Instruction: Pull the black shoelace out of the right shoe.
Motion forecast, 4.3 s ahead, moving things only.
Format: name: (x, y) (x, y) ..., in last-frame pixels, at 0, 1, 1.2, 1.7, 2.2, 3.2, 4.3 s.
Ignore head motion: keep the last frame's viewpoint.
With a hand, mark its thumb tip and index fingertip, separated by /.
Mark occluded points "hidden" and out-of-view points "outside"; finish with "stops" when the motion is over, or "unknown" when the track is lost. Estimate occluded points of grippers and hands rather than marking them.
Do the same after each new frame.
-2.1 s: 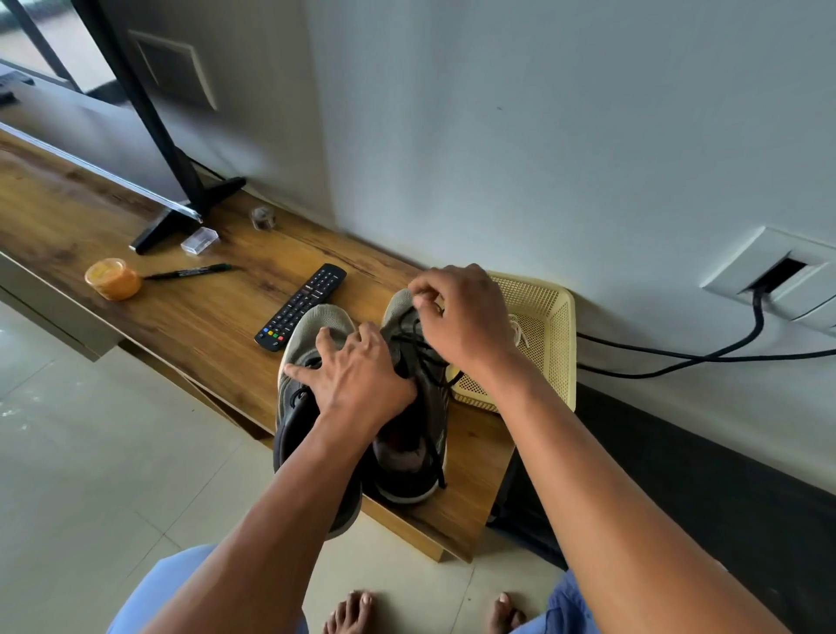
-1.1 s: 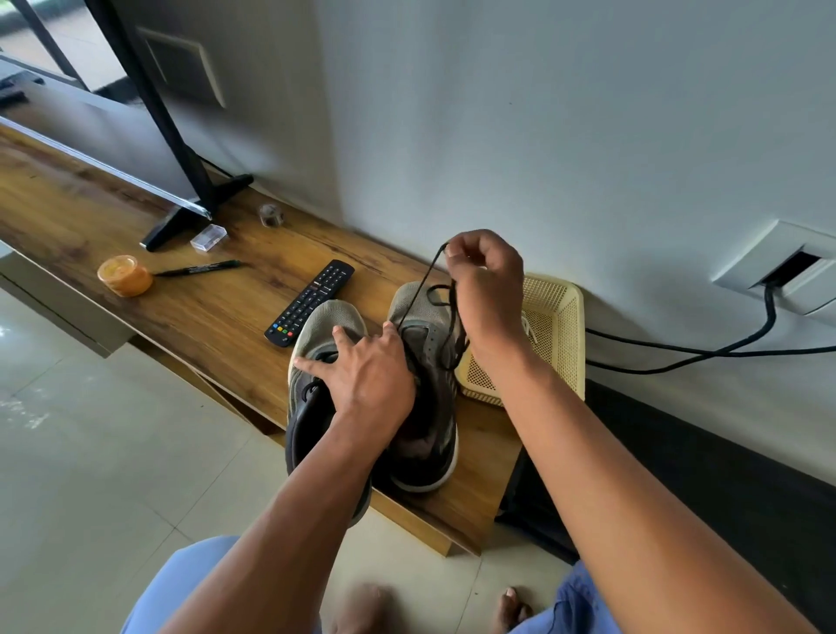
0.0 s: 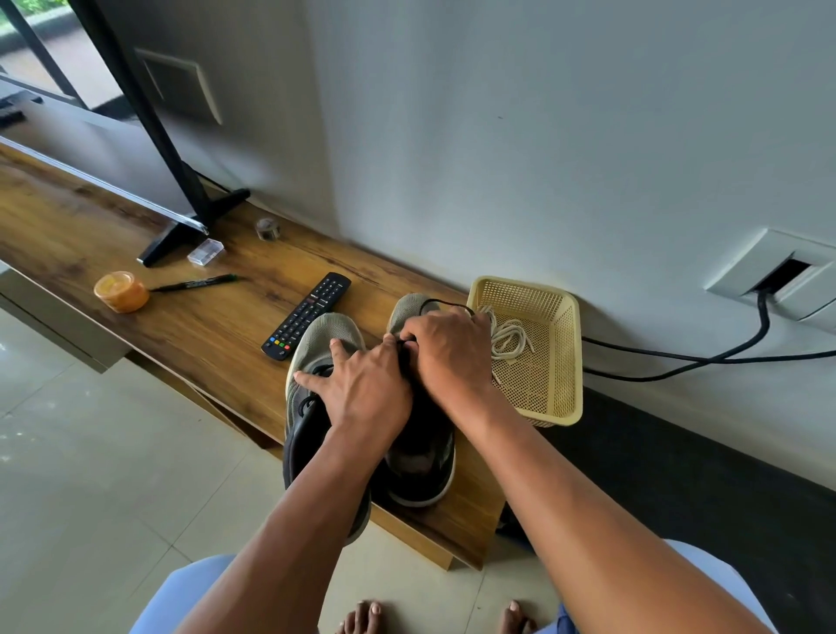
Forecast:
black shoelace: (441, 305) (425, 295) (422, 295) (471, 294) (470, 315) (470, 328) (387, 291)
left hand: (390, 360)/(389, 332) (380, 375)/(385, 329) (378, 379)/(383, 329) (386, 369)/(389, 332) (376, 380)/(383, 328) (396, 363)/(390, 348) (399, 359)/(392, 357)
right hand: (410, 334)/(410, 339) (454, 282)/(448, 285) (452, 309)/(448, 304) (407, 339)/(407, 334) (471, 240)/(463, 239) (476, 340)/(472, 311) (402, 278)/(398, 267)

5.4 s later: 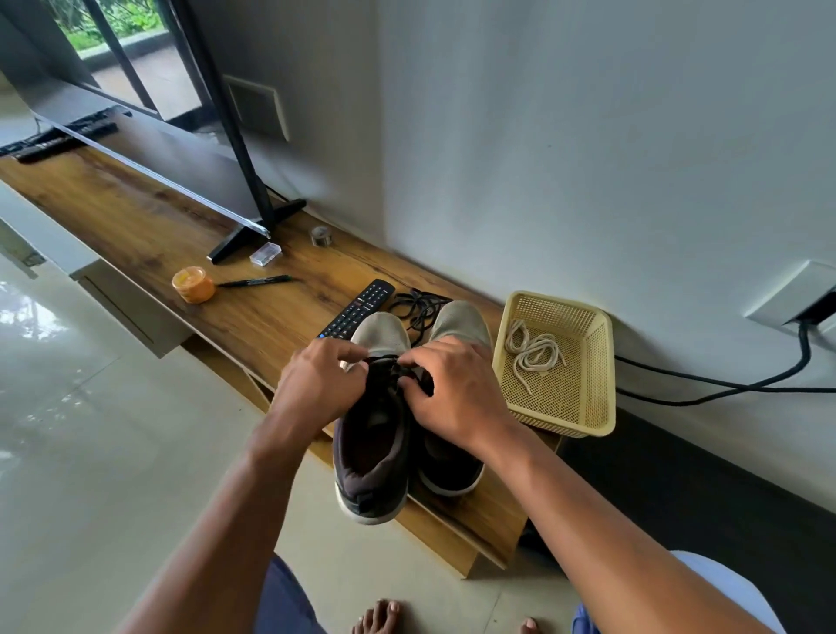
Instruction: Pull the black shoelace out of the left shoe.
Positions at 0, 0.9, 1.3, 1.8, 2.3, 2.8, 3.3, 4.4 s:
black shoelace: (385, 369) (377, 370) (356, 377) (368, 369) (366, 378) (376, 363) (370, 370) (369, 370)
left hand: (360, 363)/(371, 351) (352, 358)/(365, 345) (309, 316)/(314, 304) (353, 351)/(360, 352) (355, 407)/(365, 382) (350, 389)/(355, 372) (360, 395)/(365, 371) (360, 389)/(369, 367)
right hand: (402, 380)/(402, 364) (399, 385)/(397, 382) (394, 381)/(397, 380) (381, 373)/(382, 369) (370, 390)/(375, 381) (399, 359)/(400, 364) (374, 391)/(380, 382) (371, 372)/(374, 372)

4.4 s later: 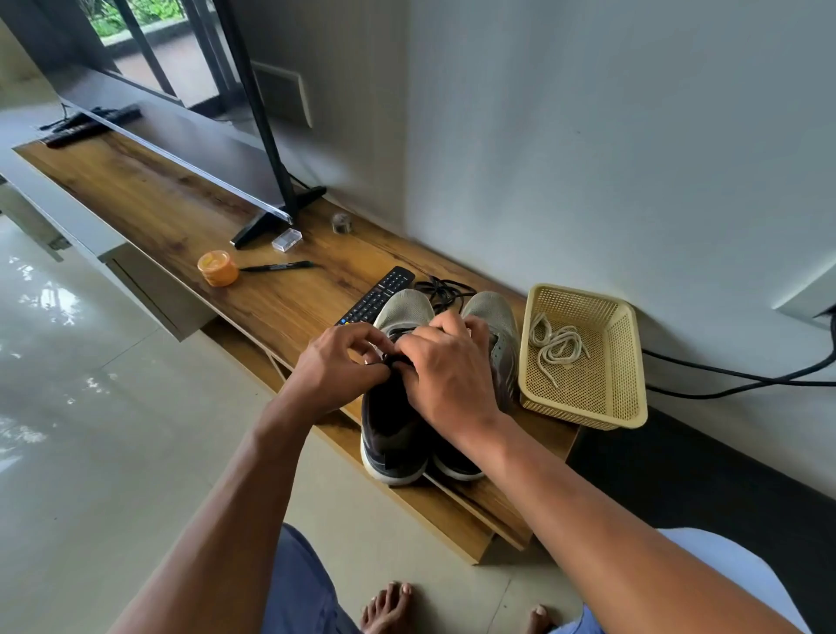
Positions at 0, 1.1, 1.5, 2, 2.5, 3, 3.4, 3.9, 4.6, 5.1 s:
black shoelace: (393, 353) (397, 345) (432, 353) (458, 356) (460, 327) (445, 327) (413, 318) (417, 334) stops
left hand: (385, 371)/(394, 350) (381, 365)/(389, 349) (403, 367)/(401, 348) (401, 346)/(398, 352) (428, 365)/(432, 340) (405, 362)/(424, 342) (394, 343)/(402, 341) (400, 327)/(393, 351) (406, 354)/(413, 352) (414, 345)/(406, 351)
right hand: (397, 354)/(399, 355) (405, 344)/(408, 346) (464, 305)/(459, 309) (491, 295)/(489, 287) (476, 316)/(476, 268) (480, 298)/(494, 272) (448, 301)/(449, 286) (438, 328)/(426, 301) (443, 356)/(412, 334) (413, 366)/(433, 358)

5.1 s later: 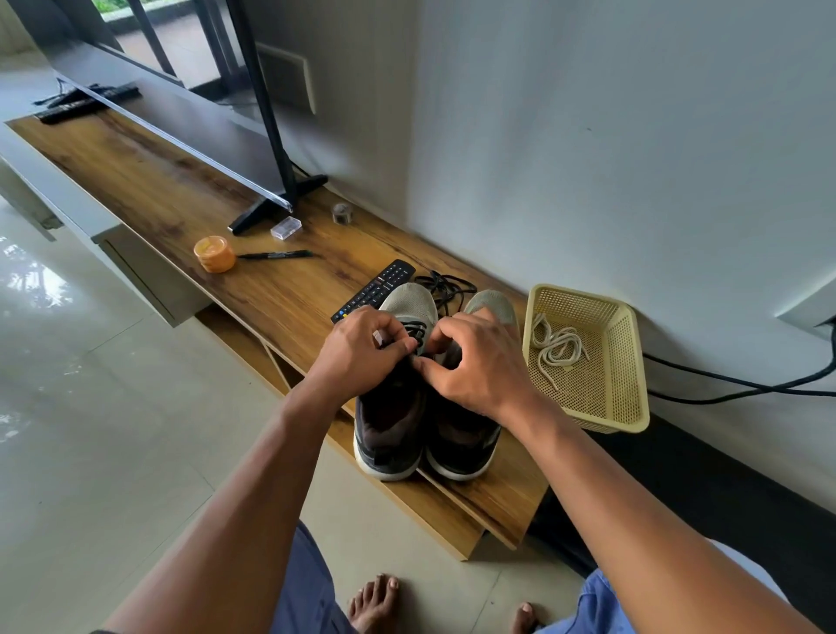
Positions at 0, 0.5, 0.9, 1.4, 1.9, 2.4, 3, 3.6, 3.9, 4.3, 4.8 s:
black shoelace: (414, 335) (411, 332) (418, 341) (414, 332) (410, 333) (420, 334) (420, 329) (428, 331) (437, 328) (424, 310) (413, 298)
left hand: (413, 340)/(405, 345) (401, 325)/(406, 342) (420, 319)/(397, 348) (409, 337)/(401, 344) (401, 299)/(385, 339) (421, 335)/(420, 334) (416, 310)/(420, 319) (422, 354)/(435, 320) (430, 346)/(439, 340) (431, 342)/(437, 337) (422, 329)/(425, 321)
right hand: (412, 361)/(432, 354) (397, 352)/(423, 351) (394, 360)/(421, 359) (406, 355)/(431, 361) (397, 362)/(425, 363) (410, 351)/(433, 366) (417, 335)/(430, 350) (446, 310)/(448, 317) (463, 283)/(461, 295) (442, 294)/(438, 300) (415, 334)/(423, 337)

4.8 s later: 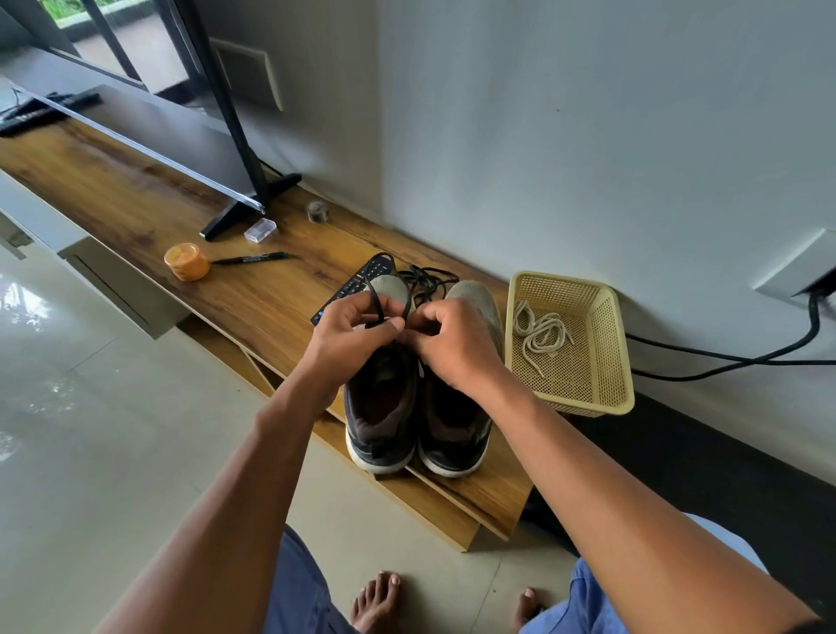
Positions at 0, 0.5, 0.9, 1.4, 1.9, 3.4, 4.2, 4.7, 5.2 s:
black shoelace: (389, 294) (446, 254) (410, 328) (376, 330) (379, 327) (383, 337) (382, 344) (399, 322) (383, 341)
left hand: (400, 325)/(402, 317) (399, 332)/(410, 328) (372, 349)/(380, 338) (360, 336)/(365, 332) (355, 327)/(360, 330) (377, 358)/(364, 352) stops
right hand: (394, 331)/(402, 334) (477, 219)/(473, 230) (425, 293)/(426, 304) (398, 342)/(380, 317) (374, 331)/(374, 315) (395, 317)/(388, 322) (401, 337)/(385, 333) (428, 314)/(408, 286) (400, 332)/(391, 330)

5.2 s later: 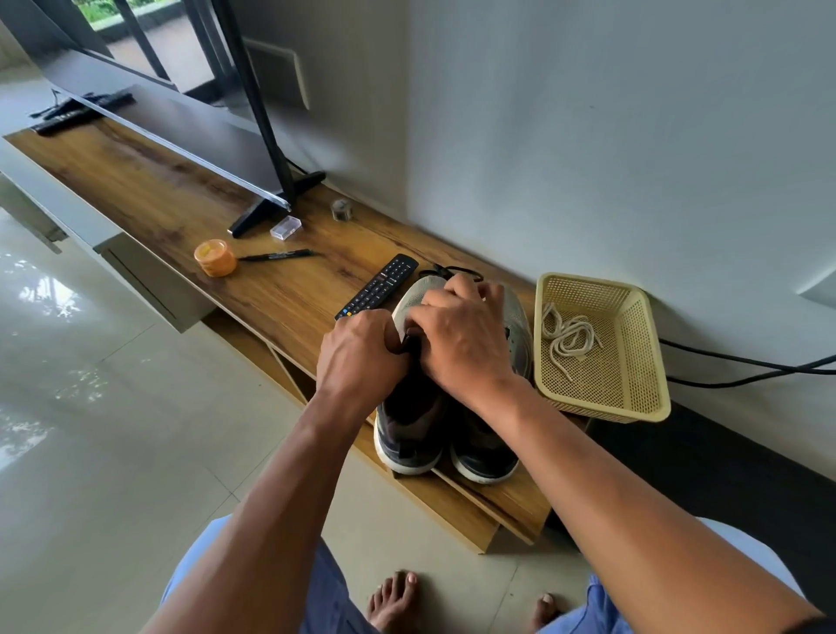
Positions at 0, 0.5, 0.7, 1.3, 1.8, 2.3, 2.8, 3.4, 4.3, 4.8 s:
black shoelace: (409, 340) (425, 317) (409, 330) (410, 337) (430, 331) (459, 308) (442, 334) (437, 328) stops
left hand: (400, 355)/(391, 353) (399, 360)/(392, 355) (400, 356)/(390, 351) (403, 351)/(392, 350) (395, 365)/(390, 364) (417, 328)/(425, 322) (423, 339)/(433, 326) (425, 324)/(429, 322) (436, 328)/(427, 344) (458, 376)/(446, 301)
right hand: (426, 331)/(417, 328) (463, 295)/(450, 276) (431, 331)/(395, 310) (431, 344)/(404, 322) (467, 256)/(465, 259) (475, 261)/(471, 264) (453, 319)/(446, 306) (449, 348)/(444, 328) (426, 335)/(428, 328) (458, 330)/(441, 319)

